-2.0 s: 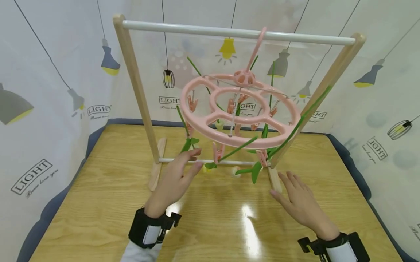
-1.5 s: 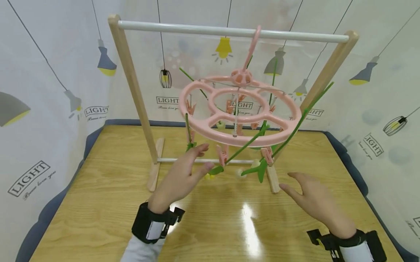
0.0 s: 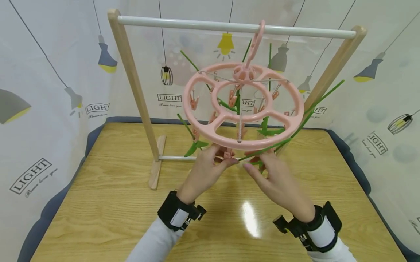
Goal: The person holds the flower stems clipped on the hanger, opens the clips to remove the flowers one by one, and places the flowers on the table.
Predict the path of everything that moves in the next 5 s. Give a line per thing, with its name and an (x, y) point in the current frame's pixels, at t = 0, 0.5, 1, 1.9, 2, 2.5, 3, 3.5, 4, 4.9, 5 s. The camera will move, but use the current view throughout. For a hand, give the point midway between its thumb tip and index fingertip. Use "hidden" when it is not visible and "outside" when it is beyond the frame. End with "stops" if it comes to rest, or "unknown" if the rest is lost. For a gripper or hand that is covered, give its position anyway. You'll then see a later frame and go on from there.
yellow tulip: (241, 159) (244, 161) (246, 160) (255, 159) (259, 160) (269, 155) (291, 163) (304, 160) (320, 159) (327, 171) (327, 171)
right hand: (245, 156) (253, 152) (261, 147) (268, 147) (272, 146) (280, 146) (302, 142) (315, 137) (326, 131) (320, 137) (319, 138)

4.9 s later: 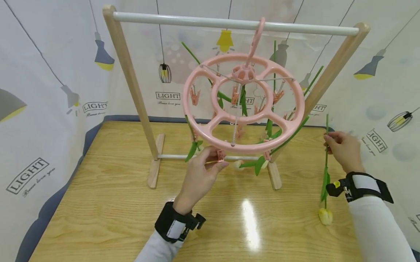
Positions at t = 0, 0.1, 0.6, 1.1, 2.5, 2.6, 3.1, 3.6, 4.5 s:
yellow tulip: (326, 169) (327, 169) (323, 171) (326, 173) (297, 160) (297, 160) (303, 177) (304, 180) (308, 186)
white tulip: (195, 141) (195, 141) (195, 141) (195, 141) (195, 141) (195, 141) (195, 141) (195, 141) (205, 147)
left hand: (227, 156) (227, 156) (228, 156) (228, 156) (225, 154) (225, 154) (224, 152) (217, 152) (204, 135)
right hand: (319, 135) (318, 136) (314, 138) (315, 138) (294, 156) (294, 156) (292, 158) (293, 157) (296, 148)

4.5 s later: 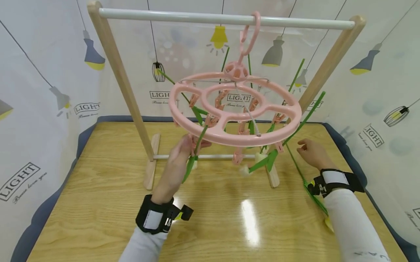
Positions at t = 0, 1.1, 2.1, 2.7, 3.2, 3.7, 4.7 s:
white tulip: (196, 149) (211, 156) (213, 158) (222, 162) (230, 163) stops
left hand: (199, 135) (208, 147) (209, 152) (216, 158) (224, 160) (228, 160) (228, 156)
right hand: (294, 145) (300, 133) (309, 121) (267, 159) (249, 163) (248, 156) (251, 147)

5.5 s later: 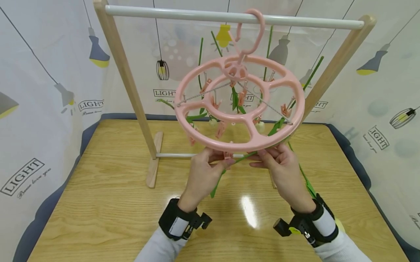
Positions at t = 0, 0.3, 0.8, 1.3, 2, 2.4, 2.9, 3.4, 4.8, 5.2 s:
white tulip: (238, 160) (240, 161) (241, 162) (248, 160) (264, 162) (282, 162) (305, 154) (317, 147) (341, 154) (343, 161)
left hand: (232, 154) (233, 153) (233, 151) (232, 154) (227, 152) (225, 153) (222, 153) stops
right hand: (257, 143) (256, 146) (260, 146) (265, 143) (282, 141) (295, 135) (317, 123) (323, 115) (334, 121) (330, 132)

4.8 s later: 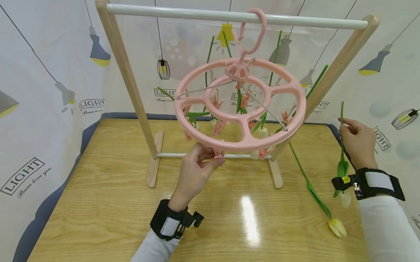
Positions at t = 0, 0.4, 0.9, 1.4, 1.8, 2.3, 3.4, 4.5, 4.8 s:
white tulip: (343, 155) (345, 162) (332, 173) (322, 154) (317, 156) (314, 162) (327, 181) stops
left hand: (222, 153) (221, 152) (220, 152) (222, 152) (221, 151) (220, 151) (212, 149) (177, 114) (184, 111)
right hand: (335, 122) (332, 132) (321, 144) (317, 151) (314, 156) (310, 160) (302, 149) (268, 159) (261, 157)

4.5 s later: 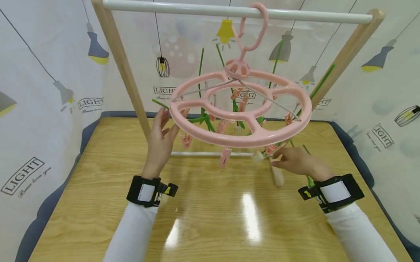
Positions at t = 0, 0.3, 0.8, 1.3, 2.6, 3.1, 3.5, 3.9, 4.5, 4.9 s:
pink round clip hanger: (240, 102) (240, 102) (240, 101) (245, 102) (254, 101) (251, 100) (247, 98) (251, 96) stops
pale tulip with green stem: (186, 119) (186, 119) (186, 122) (184, 133) (208, 154) (217, 164) (217, 160) (225, 160) (230, 157) (232, 157)
left hand: (176, 113) (184, 110) (185, 113) (188, 125) (212, 153) (219, 160) (219, 155) (221, 147) (223, 157) (227, 156)
right hand: (269, 158) (262, 155) (253, 167) (244, 165) (230, 145) (243, 136) (235, 158) (230, 152) (233, 146) (243, 139)

